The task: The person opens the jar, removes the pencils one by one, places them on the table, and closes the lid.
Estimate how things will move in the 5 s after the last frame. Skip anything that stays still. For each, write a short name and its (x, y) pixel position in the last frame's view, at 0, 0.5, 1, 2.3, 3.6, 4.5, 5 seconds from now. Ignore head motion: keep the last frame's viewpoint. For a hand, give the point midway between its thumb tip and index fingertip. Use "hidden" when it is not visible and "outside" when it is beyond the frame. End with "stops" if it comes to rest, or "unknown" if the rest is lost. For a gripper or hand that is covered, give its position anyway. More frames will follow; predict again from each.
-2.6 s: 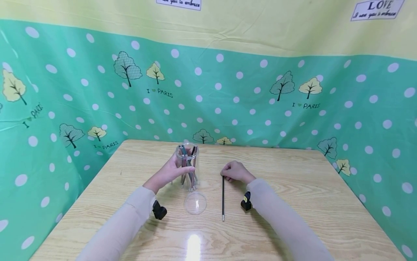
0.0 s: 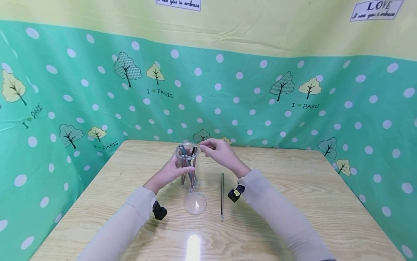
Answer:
red striped pencil: hidden hidden hidden (189, 161) (196, 148) (206, 137) (212, 132)
right hand: (197, 147) (190, 147) (191, 148) (190, 141) (206, 124) (220, 114) (227, 109)

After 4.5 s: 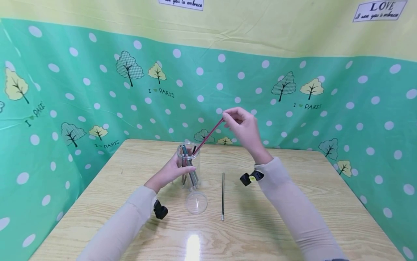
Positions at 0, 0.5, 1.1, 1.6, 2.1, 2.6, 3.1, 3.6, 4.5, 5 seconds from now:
red striped pencil: (208, 136) (214, 131) (219, 129) (224, 132) (228, 141) (230, 152) (231, 168) (231, 180) (227, 194) (227, 196)
right hand: (222, 114) (229, 109) (236, 106) (239, 107) (237, 113) (234, 124) (232, 140) (231, 154) (226, 169) (225, 173)

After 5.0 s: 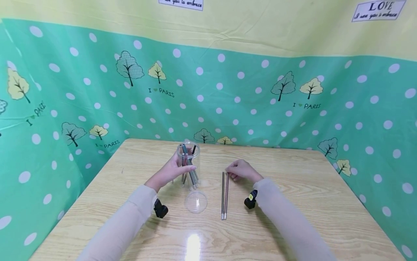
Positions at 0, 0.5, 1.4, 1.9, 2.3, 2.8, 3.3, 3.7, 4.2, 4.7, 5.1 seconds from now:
right hand: (224, 173) (223, 174) (223, 173) (222, 173) (222, 173) (224, 166) (220, 159) (215, 153) (204, 150) (196, 151) (189, 153)

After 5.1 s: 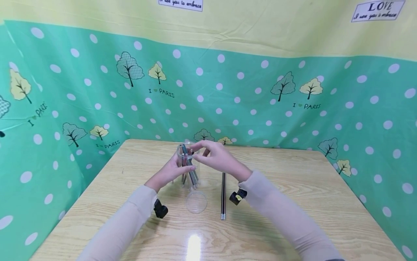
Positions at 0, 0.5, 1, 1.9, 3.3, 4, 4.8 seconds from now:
red striped pencil: hidden hidden hidden (186, 167) (192, 151) (200, 142) (209, 135)
right hand: (188, 153) (182, 156) (182, 157) (184, 152) (198, 133) (211, 124) (222, 117)

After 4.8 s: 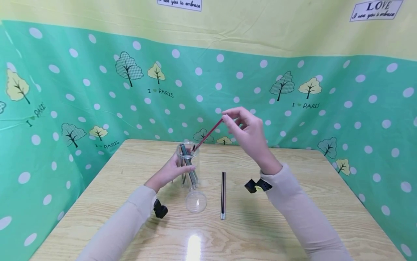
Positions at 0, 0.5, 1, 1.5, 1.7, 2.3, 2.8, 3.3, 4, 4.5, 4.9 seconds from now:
red striped pencil: (208, 135) (216, 136) (224, 140) (227, 147) (228, 150) (231, 165) (231, 176) (231, 183) (231, 190) (229, 193) (228, 195)
right hand: (221, 117) (229, 115) (230, 117) (232, 119) (231, 122) (230, 135) (230, 145) (232, 154) (232, 164) (228, 169) (226, 172)

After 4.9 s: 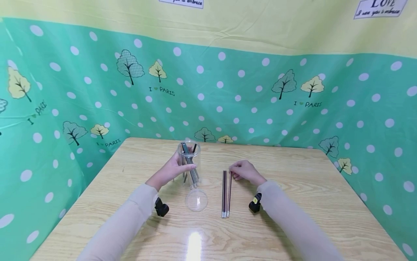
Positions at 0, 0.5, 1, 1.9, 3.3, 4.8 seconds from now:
right hand: (228, 170) (227, 172) (225, 173) (225, 173) (226, 170) (208, 151)

